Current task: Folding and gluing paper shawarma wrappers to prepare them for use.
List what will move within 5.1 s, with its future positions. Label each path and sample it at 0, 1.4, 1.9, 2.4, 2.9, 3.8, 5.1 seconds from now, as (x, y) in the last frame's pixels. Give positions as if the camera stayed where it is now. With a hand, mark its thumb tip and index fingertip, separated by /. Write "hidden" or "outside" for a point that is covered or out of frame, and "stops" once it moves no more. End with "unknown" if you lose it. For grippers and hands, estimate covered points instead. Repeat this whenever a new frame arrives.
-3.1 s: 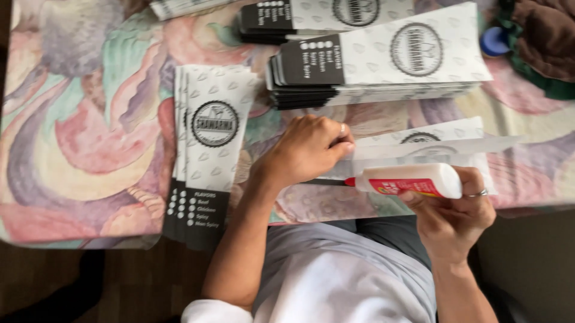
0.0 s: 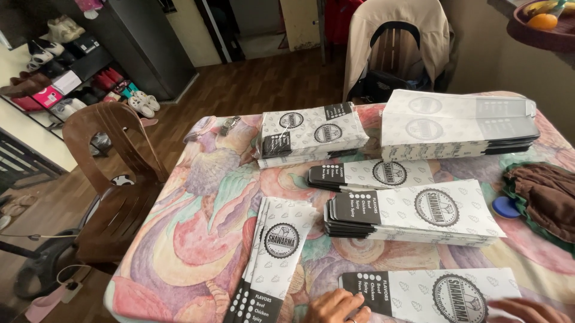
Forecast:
black and white paper shawarma wrapper: (431, 294) (433, 294) (430, 294) (429, 295) (428, 294) (400, 300) (270, 253)
black and white paper shawarma wrapper: (411, 208) (411, 208) (411, 208) (411, 208) (411, 208) (411, 208) (428, 307)
left hand: (365, 303)/(364, 303) (409, 312)/(388, 260) (409, 313)/(411, 275) (394, 309)/(372, 260) (383, 304)/(365, 262) (325, 296)/(319, 304) (403, 320)/(402, 318)
right hand: outside/(474, 303) (462, 313)/(475, 262) (460, 302)/(444, 262) (490, 308)/(484, 265) (452, 317)/(481, 263) (449, 252)/(441, 214) outside/(458, 321)

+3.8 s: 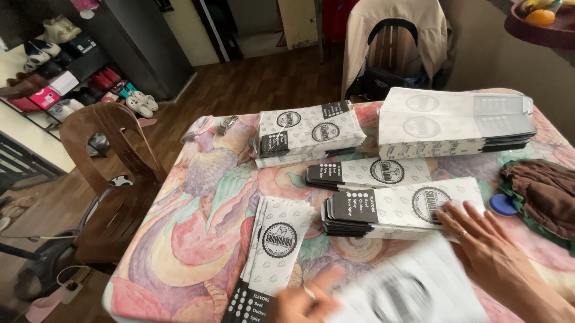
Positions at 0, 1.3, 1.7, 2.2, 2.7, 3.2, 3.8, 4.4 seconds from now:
black and white paper shawarma wrapper: (395, 296) (267, 251) stops
black and white paper shawarma wrapper: (407, 205) (425, 302) (427, 304) (427, 298) (428, 298) (427, 297) stops
left hand: (321, 293)/(315, 301) (398, 316)/(397, 314) (396, 308)/(393, 315) (396, 311)/(400, 308) (395, 312)/(402, 311) (400, 311)/(401, 312) (398, 312)/(402, 309) (409, 301)/(407, 297)
right hand: (445, 248)/(437, 210) outside/(454, 316) outside outside outside outside (458, 322)/(457, 311) outside/(450, 260)

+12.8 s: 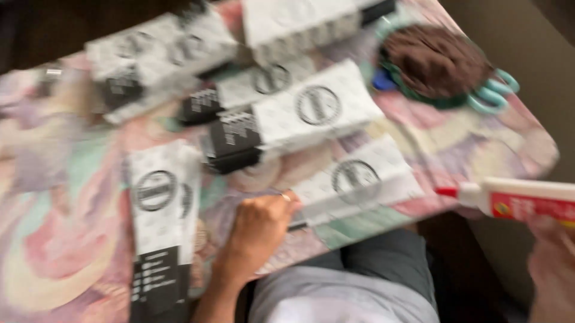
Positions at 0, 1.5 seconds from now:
white glue bottle with red tip: (521, 199) (347, 214)
left hand: (299, 207)/(295, 205) (296, 194)/(289, 196)
right hand: (538, 213)/(554, 215) (345, 223)/(365, 217)

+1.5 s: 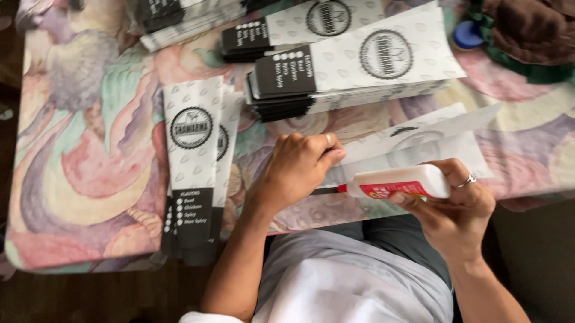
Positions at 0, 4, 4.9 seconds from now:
black and white paper shawarma wrapper: (386, 157) (270, 145) (193, 171)
black and white paper shawarma wrapper: (352, 61) (352, 61) (369, 120)
left hand: (344, 153)/(335, 155) (220, 192)/(221, 190) (232, 181)/(228, 174)
right hand: (394, 193)/(417, 190) (451, 108)/(467, 51) (419, 147)/(412, 110)

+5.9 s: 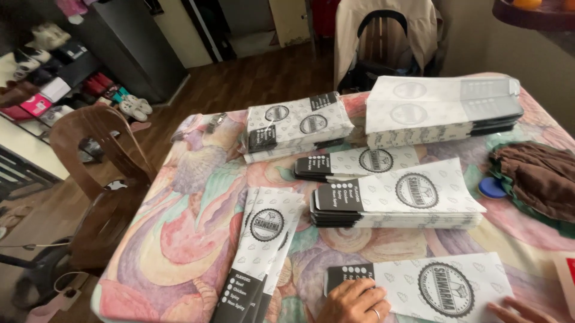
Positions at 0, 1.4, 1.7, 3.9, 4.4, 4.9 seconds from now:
white glue bottle with red tip: (568, 280) outside outside hidden (566, 278) (566, 278)
black and white paper shawarma wrapper: (415, 287) (416, 275) (420, 279) (409, 274) stops
left hand: (387, 295)/(382, 305) (383, 295)/(383, 289) (383, 282)/(383, 277) (379, 294)/(379, 293) outside/(374, 291) (392, 295)/(392, 269)

